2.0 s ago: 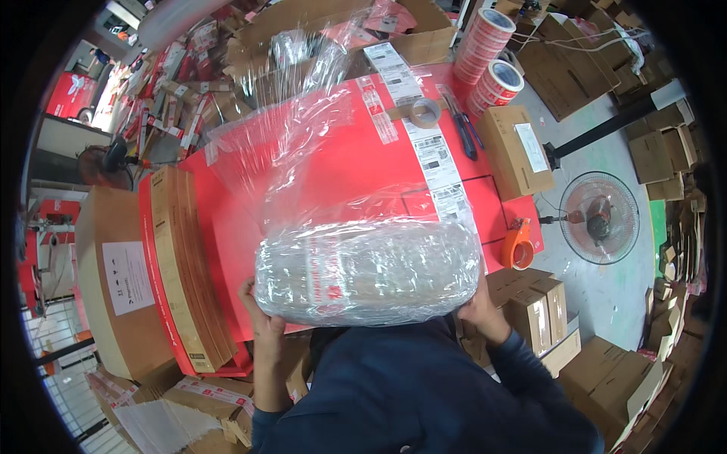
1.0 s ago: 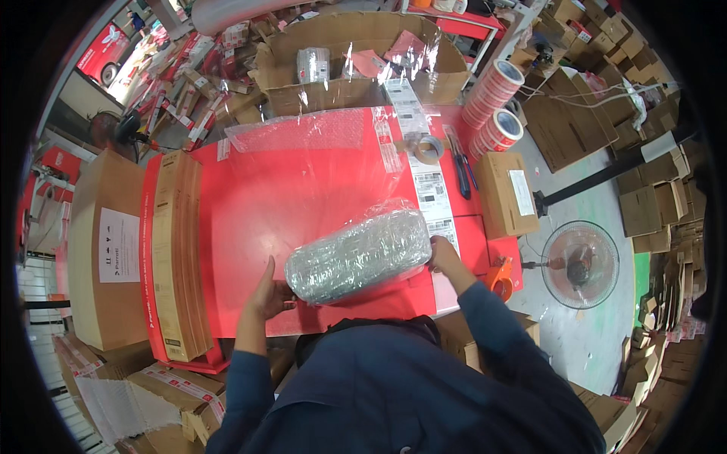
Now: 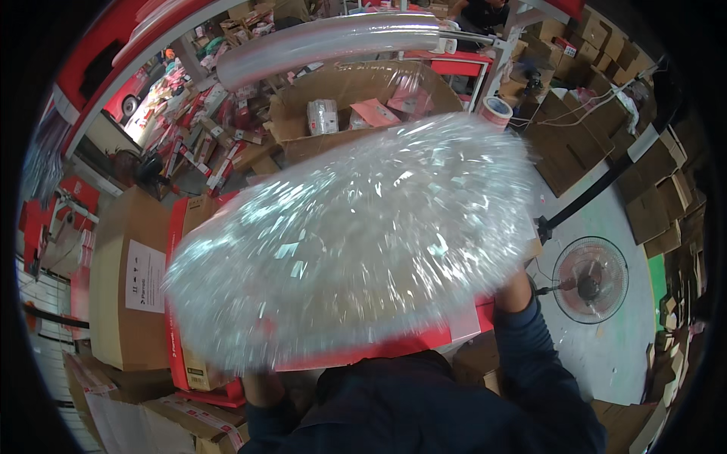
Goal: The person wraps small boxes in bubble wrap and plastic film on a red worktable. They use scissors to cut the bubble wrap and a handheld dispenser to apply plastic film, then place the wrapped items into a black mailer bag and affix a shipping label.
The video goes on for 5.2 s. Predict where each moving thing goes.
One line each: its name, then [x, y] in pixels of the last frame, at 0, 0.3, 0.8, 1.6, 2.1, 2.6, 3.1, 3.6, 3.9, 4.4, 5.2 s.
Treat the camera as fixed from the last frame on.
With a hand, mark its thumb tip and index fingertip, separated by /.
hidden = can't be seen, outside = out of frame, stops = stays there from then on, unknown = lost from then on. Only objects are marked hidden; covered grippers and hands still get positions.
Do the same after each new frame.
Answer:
bubble-wrapped box: [352, 241] [366, 250] [377, 309] [362, 281] [373, 286] [363, 247] [363, 247] [363, 247] [363, 247] [370, 262] [363, 250]
blue utility knife: [464, 207] [464, 207] [464, 207] [464, 207] [464, 207] [462, 199] [415, 120] [498, 138] [472, 226] [473, 231] [474, 240]
left hand: [206, 343]/[199, 286] [287, 292]/[281, 272] [307, 283]/[317, 305] [199, 363]/[221, 315] [285, 316]/[294, 323] [285, 237]/[295, 267] [267, 170]/[272, 167] [253, 189]/[278, 189] [334, 162]/[350, 168] [398, 312]/[412, 275] [357, 293]/[371, 262]
right hand: [479, 262]/[459, 191] [437, 258]/[432, 243] [427, 266]/[438, 292] [534, 308]/[493, 258] [423, 298]/[435, 290] [455, 213]/[465, 220] [426, 147]/[424, 130] [517, 154]/[515, 139] [475, 246]/[486, 238] [324, 154]/[314, 140] [432, 276]/[442, 261]

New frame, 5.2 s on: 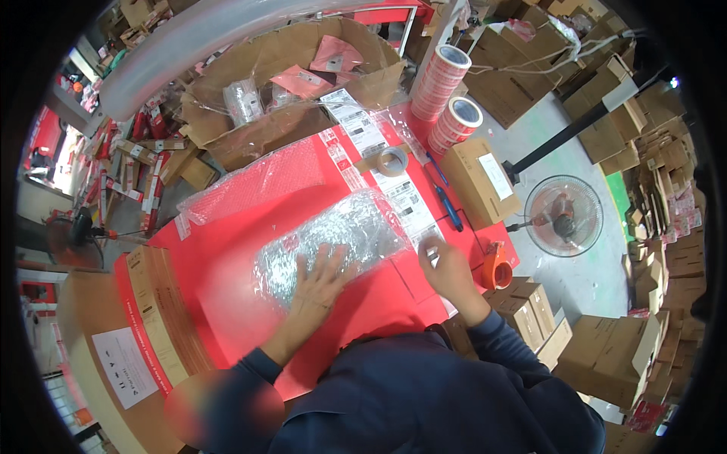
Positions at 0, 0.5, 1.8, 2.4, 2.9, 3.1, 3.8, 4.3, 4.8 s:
bubble-wrapped box: [329, 247] [303, 286] [331, 334] [293, 283] [307, 317] [338, 345] [344, 336] [362, 374] [333, 343]
orange tape dispenser: [495, 268] [495, 268] [405, 416] [350, 357] [281, 355] [314, 380] [404, 410] [415, 401] [428, 390]
left hand: [339, 299]/[345, 264] [269, 256]/[240, 237] [356, 352]/[352, 351] [266, 232]/[275, 222] [302, 341]/[330, 328] [330, 368]/[345, 362] [274, 294]/[286, 289] [291, 322]/[311, 312] [334, 360]/[290, 345]
right hand: [417, 264]/[423, 244] [357, 298]/[355, 273] [404, 414]/[402, 413] [350, 359]/[350, 359] [299, 363]/[294, 348] [322, 381]/[320, 371] [404, 404]/[406, 404] [384, 378]/[391, 376] [425, 394]/[424, 387]

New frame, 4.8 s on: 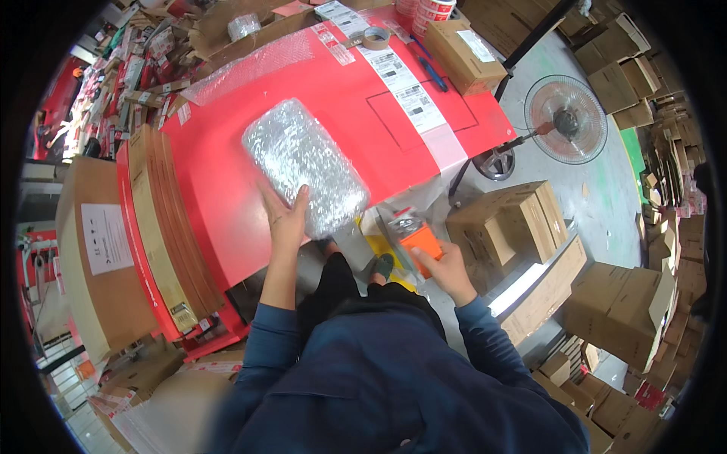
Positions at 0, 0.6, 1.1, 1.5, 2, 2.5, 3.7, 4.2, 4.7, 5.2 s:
bubble-wrapped box: [304, 167] [301, 162] [299, 160] [244, 81] [323, 165] [357, 201] [270, 145] stops
orange tape dispenser: [417, 242] [374, 272] [357, 257] [261, 84] [299, 143] [382, 276] [362, 156] stops
white shipping label: [419, 111] [419, 111] [419, 111] [419, 111] [419, 111] [419, 111] [419, 111] [420, 108] [422, 103] [348, 155]
left hand: [304, 190]/[261, 174] [323, 209]/[330, 196] [279, 139]/[270, 113] [237, 112]/[256, 112] [270, 146]/[264, 143] [308, 134]/[299, 144] [370, 132]/[375, 140] [428, 149]/[431, 144] [448, 173]/[446, 176] [343, 173]/[344, 171]
right hand: [414, 252]/[416, 252] [373, 275]/[378, 280] [356, 258]/[359, 256] [263, 88]/[263, 100] [293, 139]/[305, 155] [382, 277]/[385, 286] [438, 157]/[434, 146] [434, 133]/[432, 126] [417, 71]/[417, 71] [381, 154]/[375, 131]

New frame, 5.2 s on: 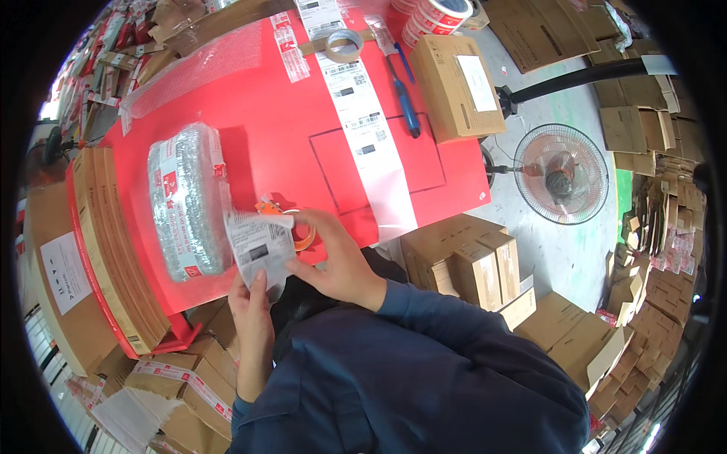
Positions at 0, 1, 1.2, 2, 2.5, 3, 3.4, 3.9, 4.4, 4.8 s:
bubble-wrapped box: [191, 202] [240, 180] [234, 180] outside stops
white shipping label: [261, 249] [192, 173] [184, 184] hidden hidden hidden hidden hidden hidden hidden
pink item in clear packet: hidden hidden hidden hidden hidden hidden [173, 439] [194, 381] [151, 429] [128, 335]
left hand: [255, 272]/[260, 256] [205, 255]/[184, 238] [189, 253]/[178, 237] [192, 188]/[203, 188] [251, 328]/[256, 334] [240, 350]/[245, 350] [182, 426]/[181, 410] [195, 375]/[193, 375] [157, 436]/[153, 439] [137, 311]/[128, 291]
right hand: [290, 269]/[287, 235] [187, 247]/[182, 226] [215, 278]/[202, 257] [376, 235]/[380, 225] [397, 209]/[430, 187] [258, 267]/[242, 247] [222, 349]/[222, 338] [274, 316]/[286, 303] [249, 337]/[256, 326] [217, 324]/[219, 302]

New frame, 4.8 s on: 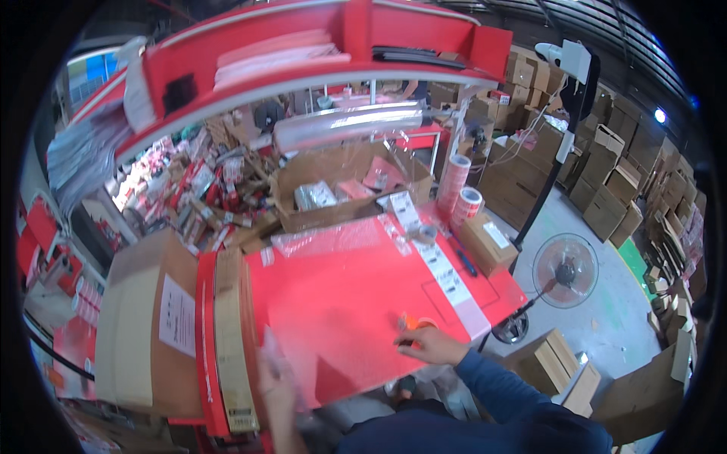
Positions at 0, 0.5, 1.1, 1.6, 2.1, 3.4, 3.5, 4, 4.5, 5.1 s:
pink item in clear packet: [281, 369] [341, 327] [336, 327] [363, 287] hidden [354, 353] [357, 354] [365, 355] stops
black mailer bag: hidden [400, 52] [402, 49] [428, 90] [324, 328] [321, 312] [316, 311] [318, 319] [331, 312] [347, 321]
left hand: [285, 365]/[271, 354] [359, 333]/[335, 320] [356, 334]/[333, 321] [414, 57]/[412, 49] [357, 268]/[351, 258] [343, 342]/[342, 342] [342, 346]/[340, 345] [334, 384]/[335, 389] [329, 371]/[332, 376] [304, 368]/[306, 367]
right hand: [399, 349]/[397, 341] [379, 38]/[383, 35] [396, 36]/[400, 39] [435, 87]/[426, 94] [343, 334]/[340, 349] [378, 364]/[377, 352] [377, 357]/[378, 347] [367, 322]/[373, 325] [376, 339]/[380, 336] [380, 345]/[383, 350]

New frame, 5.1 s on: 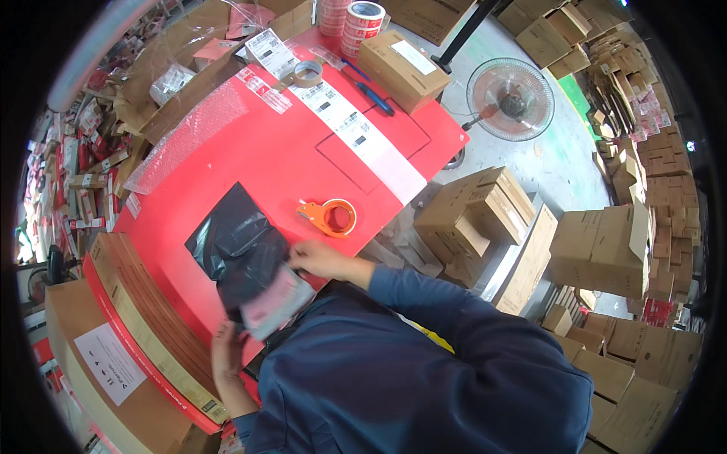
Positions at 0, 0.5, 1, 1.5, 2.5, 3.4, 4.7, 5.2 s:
strip of shipping labels: [333, 110] [333, 110] [333, 110] [333, 110] [333, 110] [336, 127] [339, 125] [337, 132]
white shipping label: [359, 135] [359, 135] [359, 135] [359, 135] [359, 135] [359, 135] [378, 153] [352, 103]
black mailer bag: [239, 250] [207, 264] [245, 261] [250, 274] [229, 263] [236, 253] stops
left hand: [229, 326]/[231, 322] [197, 353]/[197, 343] [262, 314]/[269, 317] [260, 340]/[251, 328] [241, 297]/[220, 291] [394, 203]/[393, 195] [400, 202]/[393, 189] [418, 237]/[405, 238]
right hand: [289, 265]/[296, 267] [260, 248]/[263, 254] [275, 328]/[276, 317] [392, 275]/[387, 263] [262, 272]/[252, 250] [402, 192]/[397, 183] [397, 185]/[391, 179] [361, 92]/[359, 89]

